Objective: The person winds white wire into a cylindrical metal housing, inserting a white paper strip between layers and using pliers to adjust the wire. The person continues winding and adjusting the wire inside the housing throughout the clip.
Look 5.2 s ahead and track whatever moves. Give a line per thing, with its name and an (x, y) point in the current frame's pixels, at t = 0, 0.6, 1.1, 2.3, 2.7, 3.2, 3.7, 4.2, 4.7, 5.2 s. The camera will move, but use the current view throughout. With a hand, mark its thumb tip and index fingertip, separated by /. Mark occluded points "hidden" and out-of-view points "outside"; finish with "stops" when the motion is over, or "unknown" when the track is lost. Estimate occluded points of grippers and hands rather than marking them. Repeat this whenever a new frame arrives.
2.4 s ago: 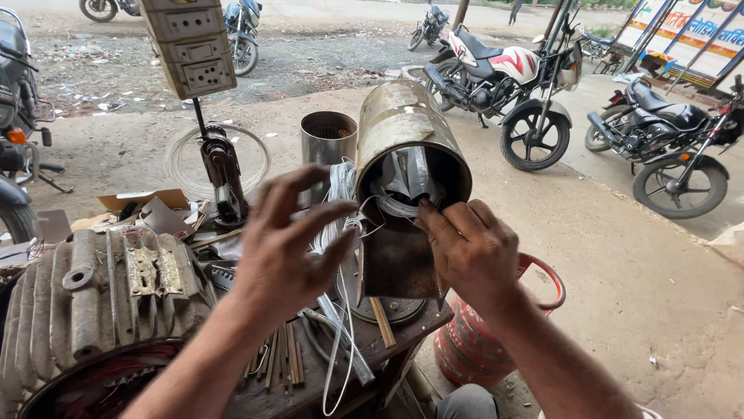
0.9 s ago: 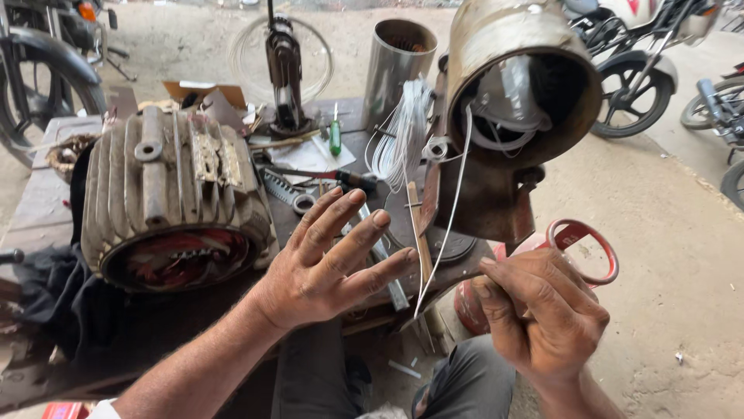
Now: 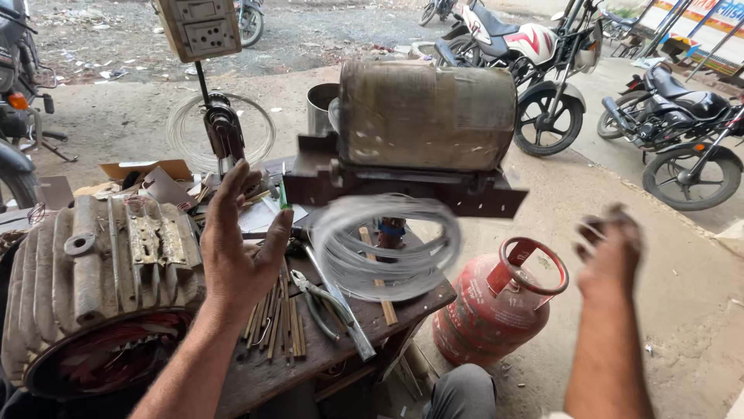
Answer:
cylindrical metal motor housing: (424, 122) (406, 129) (407, 116) (410, 127) (418, 123) (418, 123) (429, 120) (428, 115) (423, 118) (417, 116)
bundle of white wire coils: (386, 247) (460, 223) (463, 252) stops
left hand: (288, 217)/(243, 168) (425, 314)/(428, 260) (401, 147)/(342, 84) (383, 161)/(353, 98) (389, 166)/(357, 89) (416, 182)/(388, 99) (429, 198)/(425, 178) (420, 184)/(418, 158) (415, 182)/(412, 145) (405, 186)/(402, 132)
right hand: (611, 205)/(606, 211) (485, 228)/(499, 210) (419, 205)/(414, 165) (420, 210)/(425, 185) (426, 207)/(432, 187) (433, 202)/(431, 181) (465, 200)/(455, 178) (463, 194)/(452, 176) (457, 193)/(459, 186) (425, 190)/(427, 171)

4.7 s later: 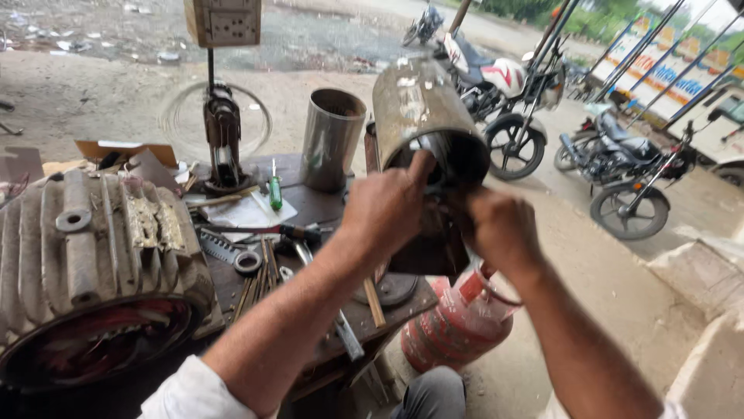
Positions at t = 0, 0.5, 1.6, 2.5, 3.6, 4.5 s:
cylindrical metal motor housing: (427, 130) (427, 127) (429, 131) (425, 129) (417, 132) (437, 142)
bundle of white wire coils: (470, 257) (470, 257) (470, 257) (470, 257) (470, 257) (367, 219)
left hand: (419, 190)/(420, 154) (409, 193)/(412, 141) (406, 194)/(406, 164) (406, 187)/(367, 116) (356, 244)/(327, 160) (379, 158)/(355, 96)
right hand: (456, 204)/(458, 198) (429, 198)/(431, 180) (430, 200)/(437, 177) (428, 186)/(449, 167) (435, 194)/(457, 174) (488, 247)/(504, 232)

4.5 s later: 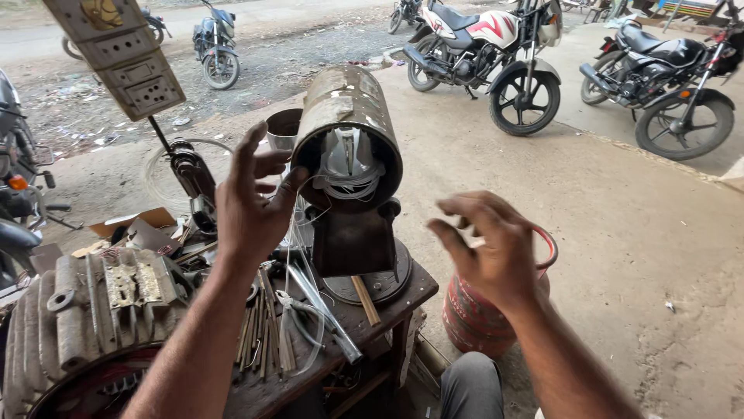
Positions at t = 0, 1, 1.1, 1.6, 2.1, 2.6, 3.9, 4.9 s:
bundle of white wire coils: (296, 233) (285, 177) stops
dark-handled pliers: (299, 317) (299, 317) (299, 317) (299, 317) (299, 317) (299, 317) (299, 317) (406, 341)
white paper strip: (362, 154) (355, 141) (354, 143) (354, 148) (353, 147) (344, 152) stops
left hand: (303, 171)/(262, 123) (322, 191)/(321, 136) (325, 194)/(321, 138) (342, 209)/(350, 127) (348, 206)/(359, 140) (336, 215)/(339, 148) (256, 270)/(238, 236) (288, 293)/(311, 271)
right hand: (431, 224)/(442, 205) (350, 189)/(358, 173) (364, 191)/(367, 173) (371, 196)/(370, 182) (376, 289)/(379, 280) (371, 232)/(376, 208) (372, 338)/(377, 323) (425, 364)/(407, 353)

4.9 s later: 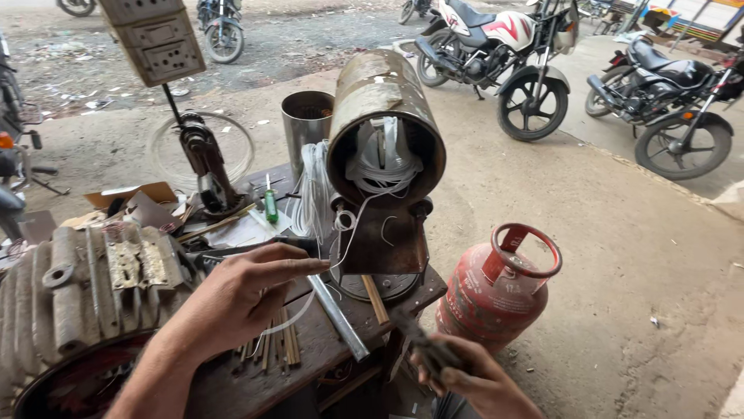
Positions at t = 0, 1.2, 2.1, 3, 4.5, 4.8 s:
cylindrical metal motor housing: (384, 128) (390, 114) (390, 118) (388, 151) stops
dark-handled pliers: (425, 347) (479, 159) (517, 201) (414, 335) (485, 253) (426, 178)
white paper strip: (395, 145) hidden (437, 171) (371, 305) (311, 312) (311, 312)
left hand: (305, 287)/(330, 266) (412, 188)/(428, 79) (399, 186)/(410, 161) (398, 219)/(397, 145) (319, 202)/(287, 144) (370, 200)/(342, 126)
right hand: (438, 370)/(416, 356) (503, 191)/(506, 176) (532, 226)/(540, 225) (426, 354)/(436, 350) (518, 281)/(522, 256) (484, 176)/(493, 152)

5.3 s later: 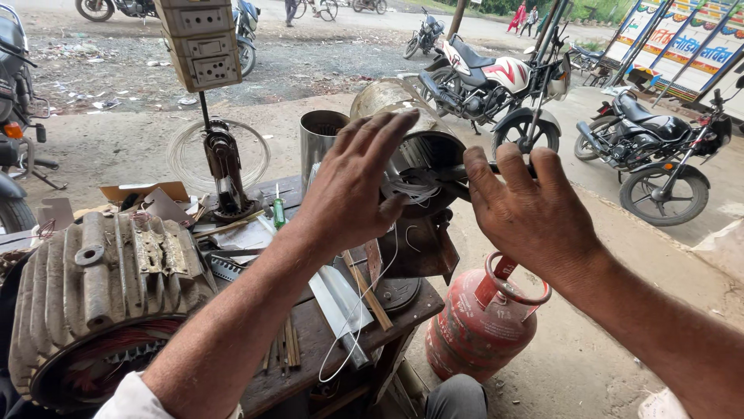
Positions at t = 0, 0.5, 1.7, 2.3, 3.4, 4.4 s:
cylindrical metal motor housing: (409, 140) (408, 137) (416, 157) stops
dark-handled pliers: (463, 177) (452, 193) (509, 339) (383, 384) (361, 294) (385, 294)
white paper strip: hidden hidden (515, 258) (347, 300) (335, 280) (335, 280)
thin wooden stick: hidden hidden hidden hidden (269, 302) (358, 261)
left hand: (403, 204)/(410, 113) (435, 210)/(436, 120) (331, 205)/(305, 106) (336, 339)/(330, 301) (282, 342)/(266, 299) (325, 280)/(326, 248)
right hand: (490, 182)/(495, 165) (496, 202)/(503, 207) (490, 374)/(489, 366) (381, 410)/(378, 406) (366, 313)/(371, 290) (441, 299)/(455, 278)

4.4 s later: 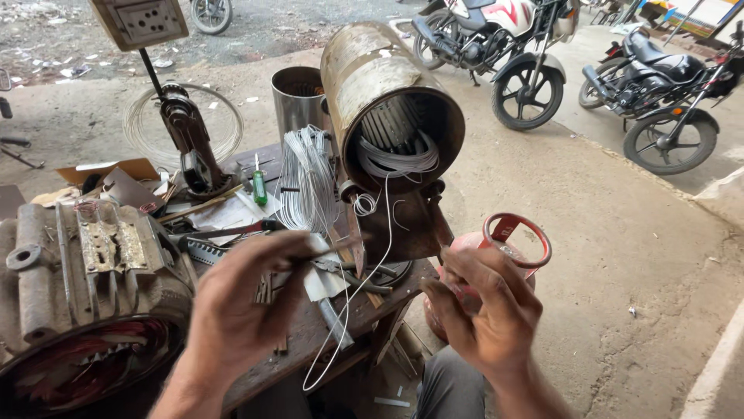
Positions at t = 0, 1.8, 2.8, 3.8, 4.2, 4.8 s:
thin wooden stick: (335, 247) hidden (466, 173) (444, 164) (441, 170) hidden
left hand: (300, 268)/(296, 235) (380, 197)/(393, 151) (413, 234)/(427, 182) (409, 245)/(429, 193) (403, 256)/(427, 193) (403, 263)/(422, 217)
right hand: (431, 283)/(446, 260) (421, 211)/(416, 197) (476, 190)/(483, 180) (455, 186)/(459, 171) (451, 181)/(453, 171) (447, 174)/(482, 94)

